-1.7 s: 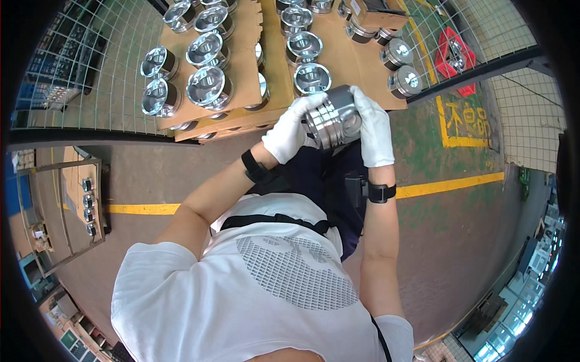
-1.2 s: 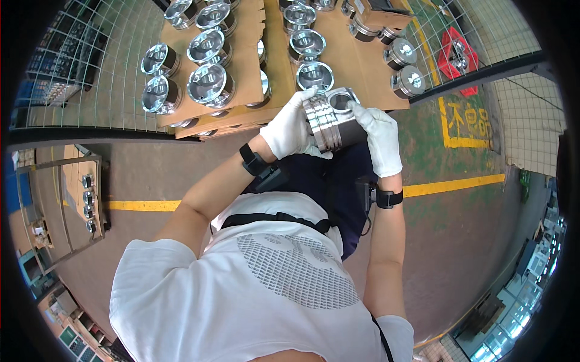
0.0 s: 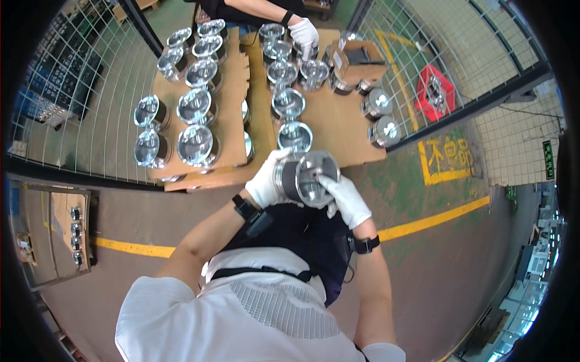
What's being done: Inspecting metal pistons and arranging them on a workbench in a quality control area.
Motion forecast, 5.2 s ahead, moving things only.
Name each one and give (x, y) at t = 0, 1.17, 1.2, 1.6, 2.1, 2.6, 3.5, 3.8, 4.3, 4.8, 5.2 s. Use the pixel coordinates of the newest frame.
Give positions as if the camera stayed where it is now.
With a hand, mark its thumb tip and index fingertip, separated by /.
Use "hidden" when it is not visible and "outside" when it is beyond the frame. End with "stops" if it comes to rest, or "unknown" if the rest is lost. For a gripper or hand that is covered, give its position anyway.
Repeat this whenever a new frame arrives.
metal piston: (308, 178) (321, 104) stops
metal piston: (384, 132) (384, 132) (384, 132) (384, 132) (384, 132) (325, 155) (300, 186) (311, 192) (313, 186) (320, 184) (315, 184)
left hand: (289, 149)/(312, 159) (282, 168)/(293, 177) (283, 169)/(294, 177) (291, 168)/(299, 176) (297, 169)/(304, 176) (307, 146)/(320, 152) (292, 174)/(300, 158) (302, 178)/(310, 148) (296, 166)/(307, 160) (297, 161)/(314, 163) (300, 162)/(312, 166)
right hand: (320, 177)/(315, 179) (327, 111)/(326, 115) (327, 110)/(325, 115) (335, 113)/(333, 121) (375, 139)/(387, 138) (316, 179)/(334, 168) (298, 186)/(309, 160) (327, 159)/(315, 155) (348, 159)/(334, 151) (344, 166)/(346, 149) (333, 162)/(332, 148)

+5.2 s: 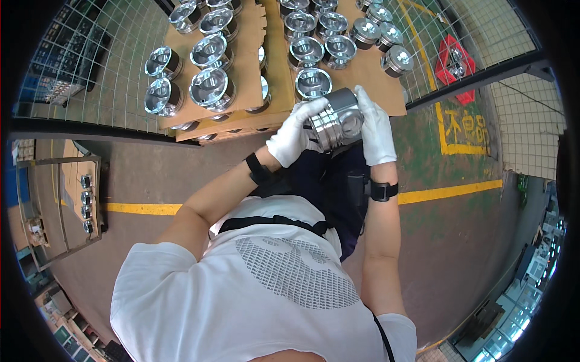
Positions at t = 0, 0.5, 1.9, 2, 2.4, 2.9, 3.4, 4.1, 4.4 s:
metal piston: (336, 119) (332, 123) (348, 111) (359, 97) (355, 84) (349, 81) stops
metal piston: (396, 62) (396, 62) (396, 62) (396, 62) (396, 62) (396, 62) (397, 60) (390, 83) (347, 103)
left hand: (319, 100)/(332, 106) (311, 95)/(336, 110) (323, 91)/(347, 105) (327, 89)/(352, 106) (300, 102)/(319, 114) (306, 105)/(320, 116) (309, 116)/(318, 127) (331, 99)/(341, 107) (320, 91)/(336, 95)
right hand: (355, 99)/(353, 87) (350, 118)/(348, 119) (359, 116)/(358, 119) (370, 106)/(370, 111) (364, 91)/(363, 93) (354, 89)/(354, 100) (396, 59)/(397, 65) (377, 104)/(396, 97) (327, 124)/(351, 113)

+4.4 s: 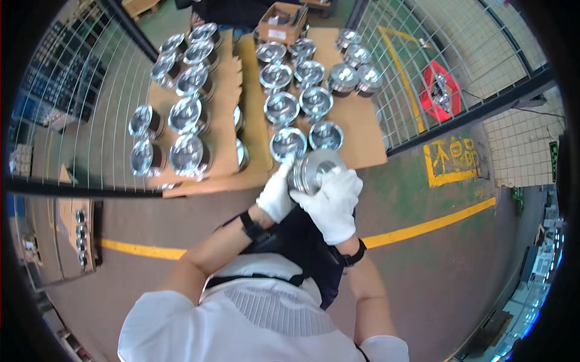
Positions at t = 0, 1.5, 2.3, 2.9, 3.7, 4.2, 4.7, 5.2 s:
metal piston: (316, 172) (306, 196) (295, 194) (307, 203) (302, 191) (299, 194) (292, 188) (287, 180)
left hand: (292, 157)/(308, 158) (284, 173)/(307, 178) (273, 167)/(301, 176) (290, 181)/(307, 182) (301, 216)/(282, 166) (289, 207)/(287, 163) (269, 174)/(282, 154) (261, 168)/(272, 150)
right hand: (296, 196)/(319, 183) (335, 175)/(328, 163) (320, 186)/(318, 184) (322, 185)/(321, 188) (322, 187)/(325, 183) (317, 181)/(313, 181) (302, 174)/(308, 174) (292, 159)/(299, 164)

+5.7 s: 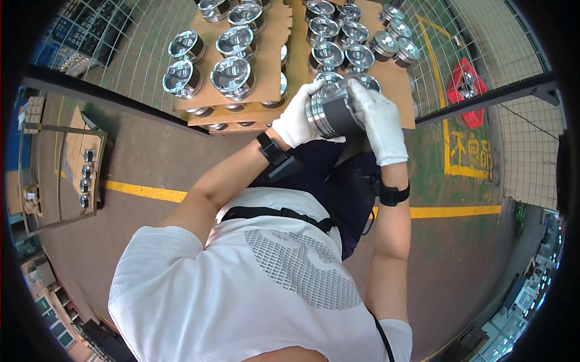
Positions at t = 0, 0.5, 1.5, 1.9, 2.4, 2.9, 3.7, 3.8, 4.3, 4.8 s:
metal piston: (336, 111) (353, 113) (395, 85) (394, 89) hidden hidden (396, 92) stops
white glove: hidden hidden hidden hidden hidden hidden (372, 283) (370, 278) (361, 273) (385, 196)
left hand: (320, 82)/(343, 87) (342, 102)/(355, 101) (323, 107)/(332, 121) (330, 114)/(336, 127) (335, 113)/(342, 130) (347, 143)/(351, 158) (395, 255)/(386, 240) (402, 250)/(389, 236) (401, 242)/(389, 240) (408, 168)/(408, 168)
right hand: (361, 98)/(354, 87) (361, 114)/(353, 116) (398, 96)/(396, 100) (397, 105)/(394, 112) (349, 259)/(343, 257) (332, 269)/(327, 270) (396, 268)/(389, 250) (397, 262)/(393, 245) (388, 270)/(389, 253) (326, 259)/(320, 260)

